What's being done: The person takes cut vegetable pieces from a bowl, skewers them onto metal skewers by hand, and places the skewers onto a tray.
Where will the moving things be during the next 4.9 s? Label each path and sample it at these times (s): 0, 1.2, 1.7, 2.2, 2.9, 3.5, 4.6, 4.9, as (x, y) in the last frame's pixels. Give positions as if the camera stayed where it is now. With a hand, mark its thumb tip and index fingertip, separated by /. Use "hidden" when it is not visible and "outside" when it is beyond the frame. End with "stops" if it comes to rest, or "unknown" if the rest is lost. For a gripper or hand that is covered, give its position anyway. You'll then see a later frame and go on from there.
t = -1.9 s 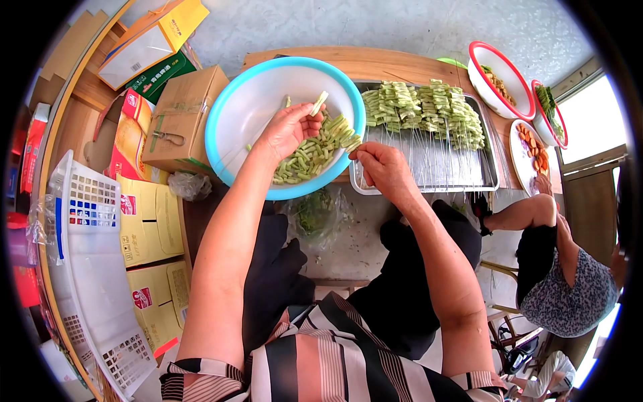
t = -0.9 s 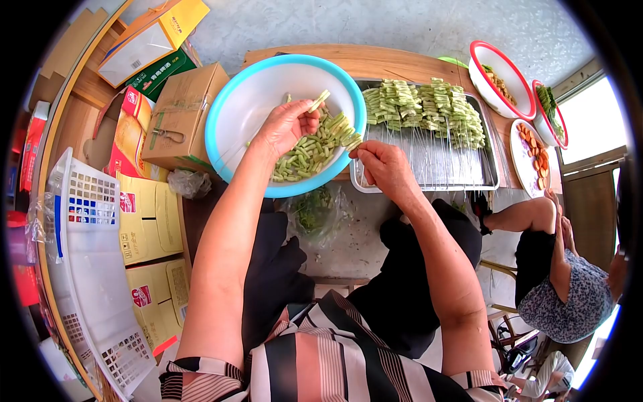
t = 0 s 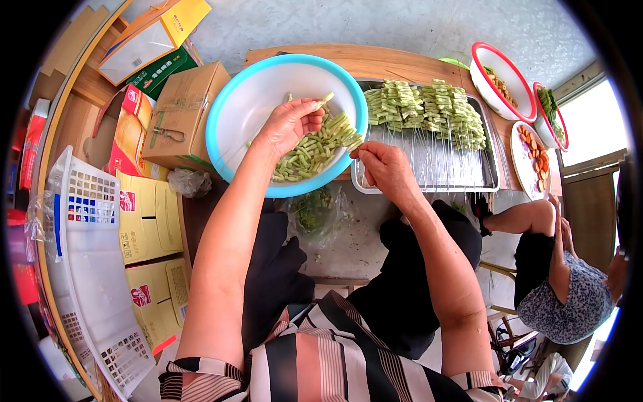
metal skewer with green vegetable pieces: (347, 135) (345, 133) hidden hidden (347, 129) (342, 121) (363, 109) (368, 108)
cut green vegetable piece: hidden (325, 101) (325, 100) (324, 98) (334, 103) (334, 100) (354, 90) (359, 89)

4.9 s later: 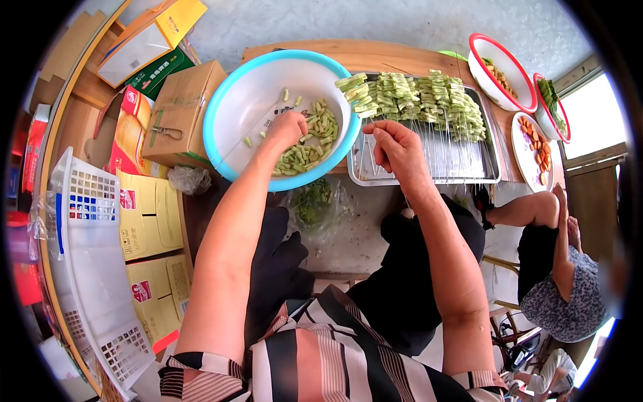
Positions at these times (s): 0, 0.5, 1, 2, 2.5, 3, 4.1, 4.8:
metal skewer with green vegetable pieces: (359, 98) (357, 101) (355, 102) (334, 125) stops
left hand: (298, 132)/(305, 135) (302, 133)/(310, 129) (301, 140)/(305, 134) (305, 103)/(311, 99) (304, 103)/(311, 99) (304, 103)/(310, 99) (304, 105)/(310, 106) (305, 104)/(309, 105)
right hand: (376, 131)/(366, 133) (376, 133)/(365, 136) (375, 135)/(364, 138) (360, 150)/(354, 154) stops

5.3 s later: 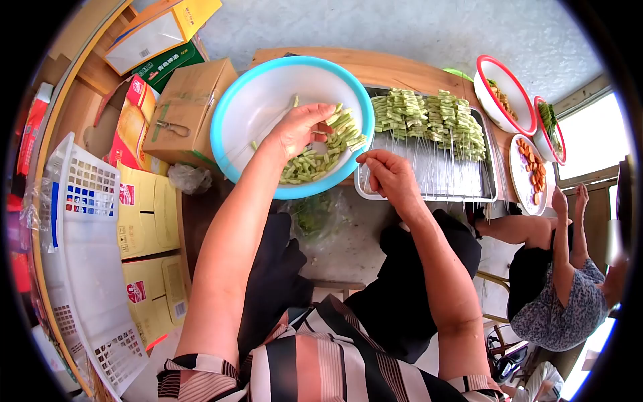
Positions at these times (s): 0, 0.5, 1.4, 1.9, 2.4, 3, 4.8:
metal skewer with green vegetable pieces: (349, 133) (348, 133) (389, 110) (386, 111) (361, 129) (347, 134) (346, 132)
cut green vegetable piece: (337, 109) (336, 109) (379, 86) (375, 88) (349, 107) (332, 112) hidden
left hand: (333, 110)/(336, 114) (337, 111)/(341, 115) (309, 140)/(318, 141) (325, 135)/(324, 136) (318, 111)/(324, 108) (317, 108)/(317, 102) (318, 105)/(316, 102)
right hand: (369, 161)/(359, 165) (368, 161)/(359, 165) (404, 145)/(392, 146) (400, 145)/(388, 147) (384, 162)/(373, 166) (370, 164)/(360, 166) (369, 162)/(359, 164)

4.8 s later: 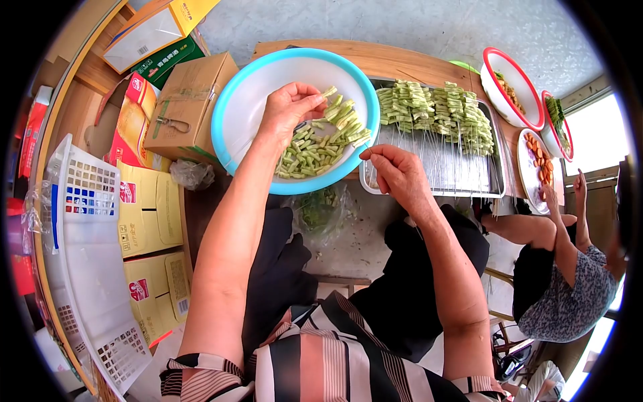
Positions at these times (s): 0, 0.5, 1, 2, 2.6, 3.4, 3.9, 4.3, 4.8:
metal skewer with green vegetable pieces: (350, 125) (349, 122) (349, 123) (349, 123) (349, 124) (347, 118) (347, 115) (348, 115) (345, 108)
left hand: (320, 97)/(318, 94) (321, 95)/(320, 94) (314, 90)/(316, 90) (315, 89)/(317, 90) (313, 92)/(317, 95) (316, 90)/(321, 94) (326, 91)/(332, 94) (335, 98)/(338, 97) (343, 102)/(345, 97)

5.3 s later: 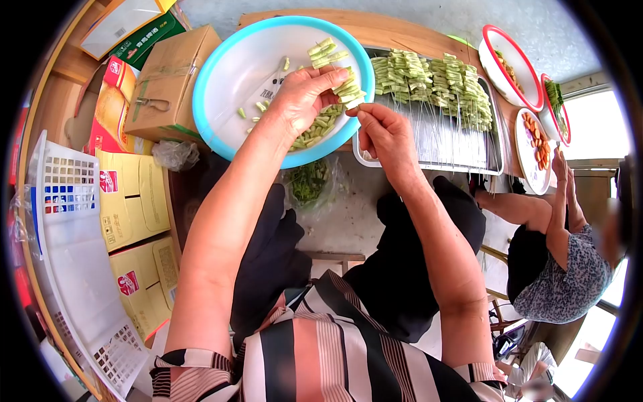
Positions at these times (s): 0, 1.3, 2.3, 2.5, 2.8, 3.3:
metal skewer with green vegetable pieces: (341, 78) (332, 71) (452, 84) stops
left hand: (342, 70)/(346, 72) (351, 83)/(347, 63) (336, 60)/(342, 60) (328, 62)/(335, 61) (325, 67)/(329, 64) (332, 69)/(335, 65)
right hand: (360, 115)/(350, 117) (367, 116)/(362, 115) (444, 102)/(444, 98) (466, 120)/(465, 113) (398, 172)/(395, 165) (478, 191)/(471, 185)

